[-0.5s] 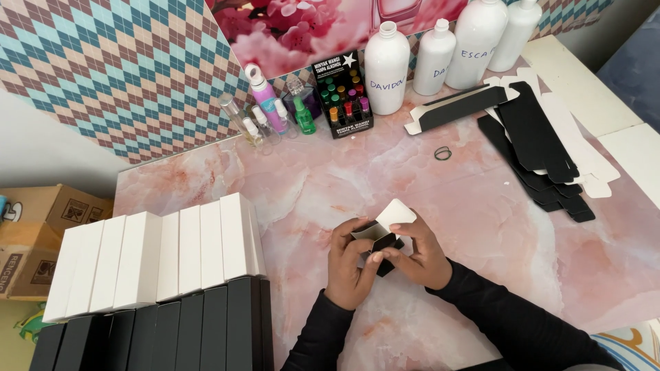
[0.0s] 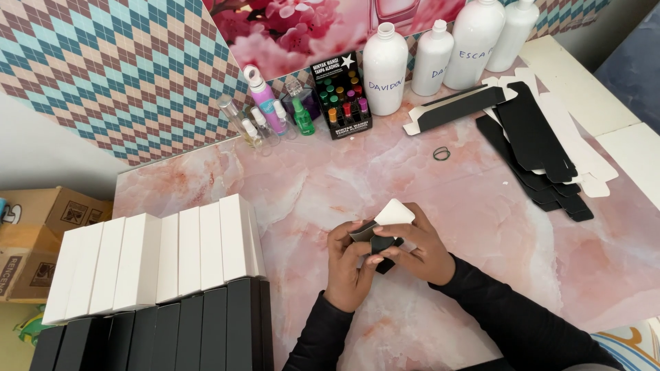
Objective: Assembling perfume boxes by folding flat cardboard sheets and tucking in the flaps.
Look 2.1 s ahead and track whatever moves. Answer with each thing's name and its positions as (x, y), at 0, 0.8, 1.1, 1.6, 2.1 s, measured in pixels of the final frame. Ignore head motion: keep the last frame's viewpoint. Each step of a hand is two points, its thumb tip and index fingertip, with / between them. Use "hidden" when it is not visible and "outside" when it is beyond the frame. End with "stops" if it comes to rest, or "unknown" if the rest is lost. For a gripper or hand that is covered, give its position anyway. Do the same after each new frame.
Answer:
left hand: (374, 254)/(379, 247) (373, 250)/(380, 252) (373, 252)/(367, 233) (376, 252)/(378, 252) (376, 255)/(376, 253)
right hand: (386, 249)/(377, 230) (388, 244)/(380, 229) (390, 245)/(380, 229) (394, 244)/(380, 248) (390, 249)/(381, 249)

